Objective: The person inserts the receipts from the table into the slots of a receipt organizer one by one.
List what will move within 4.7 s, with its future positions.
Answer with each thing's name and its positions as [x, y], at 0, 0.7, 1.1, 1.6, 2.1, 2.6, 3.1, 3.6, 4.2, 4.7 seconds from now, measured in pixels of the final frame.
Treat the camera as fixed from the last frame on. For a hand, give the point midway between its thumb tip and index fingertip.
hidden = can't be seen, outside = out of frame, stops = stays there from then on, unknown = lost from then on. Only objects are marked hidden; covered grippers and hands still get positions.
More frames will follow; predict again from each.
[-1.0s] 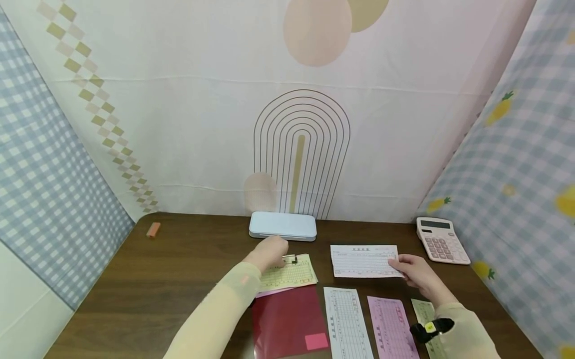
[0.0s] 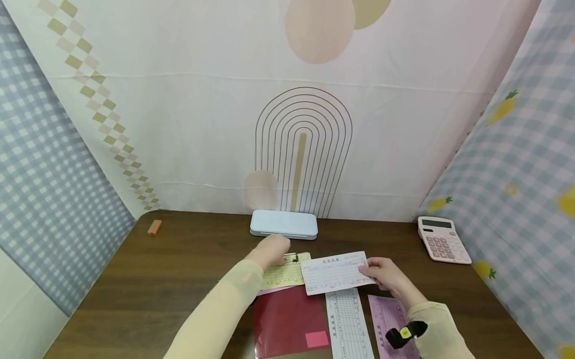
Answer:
white paper receipt: [337, 273] [312, 278] [299, 278] [291, 279] [287, 280] [287, 279] [287, 279] [287, 276] [287, 273] [287, 270]
right hand: [360, 268] [335, 272] [324, 275] [315, 276] [313, 277] [311, 275] [310, 274] [310, 272] [310, 270] [310, 267]

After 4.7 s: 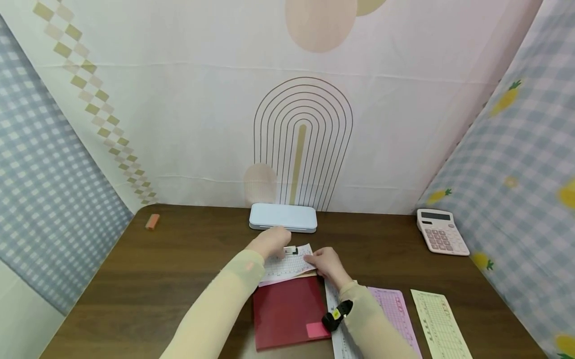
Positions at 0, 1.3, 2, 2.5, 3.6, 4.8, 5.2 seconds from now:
white paper receipt: [333, 302] [333, 302] [333, 302] [357, 328] [352, 333] [359, 336] [340, 323]
right hand: [310, 261] [329, 265] [340, 283] [341, 284] [347, 286] [364, 288] [352, 278]

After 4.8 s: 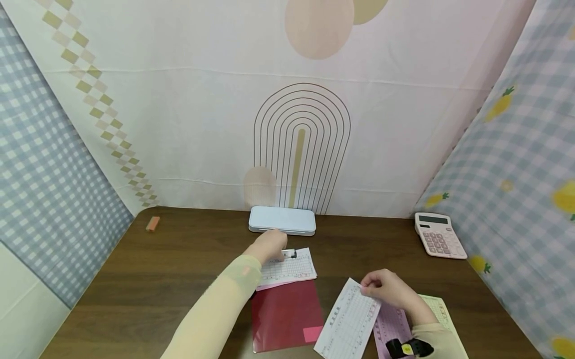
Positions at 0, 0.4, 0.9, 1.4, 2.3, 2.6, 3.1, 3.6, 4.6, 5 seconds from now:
white paper receipt: [349, 322] [329, 309] [315, 295] [300, 286] [292, 286] [289, 280] [285, 279] [288, 275] [285, 273] [283, 273]
right hand: [362, 290] [350, 280] [340, 274] [327, 271] [319, 274] [317, 270] [313, 269] stops

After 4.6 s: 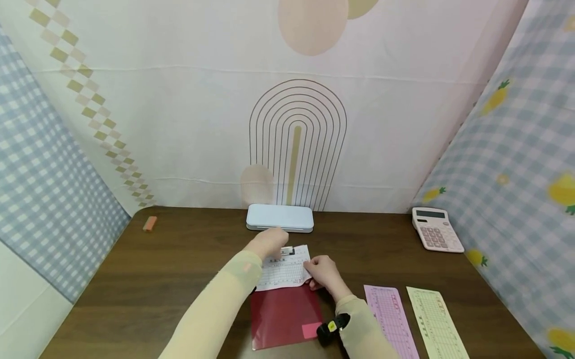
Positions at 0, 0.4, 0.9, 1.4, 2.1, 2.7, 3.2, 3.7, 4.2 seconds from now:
right hand: [307, 268] [308, 267] [307, 264] [307, 260] [313, 261] [317, 263] [329, 269] [346, 275] [366, 285]

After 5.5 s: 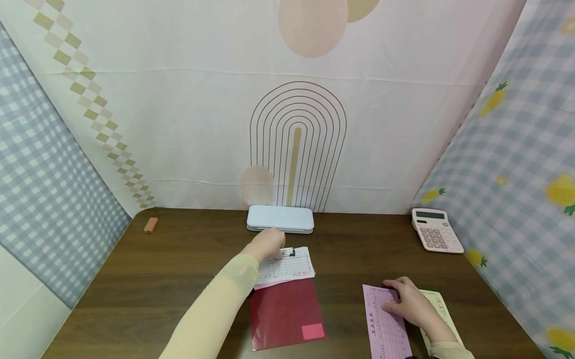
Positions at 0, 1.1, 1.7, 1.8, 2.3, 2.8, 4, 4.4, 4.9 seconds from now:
pink paper receipt: [385, 322] [387, 328] [365, 317] [365, 313] [359, 302] [345, 291] [300, 282] [293, 276] [285, 279]
right hand: [384, 295] [382, 297] [388, 291] [390, 288] [388, 282] [373, 276] [331, 271] [324, 271] [316, 276]

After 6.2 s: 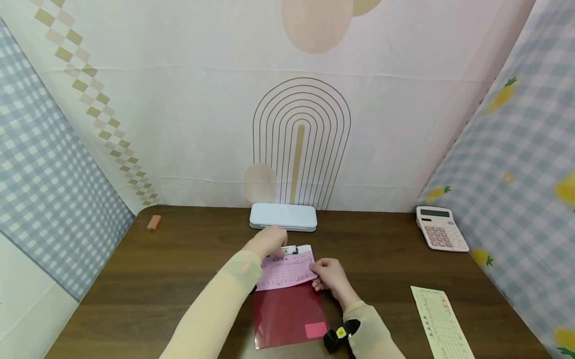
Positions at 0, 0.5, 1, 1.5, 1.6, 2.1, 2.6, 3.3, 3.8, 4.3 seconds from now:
right hand: [312, 268] [310, 266] [311, 265] [311, 265] [311, 265] [311, 263] [310, 262] [319, 266] [338, 268] [374, 272]

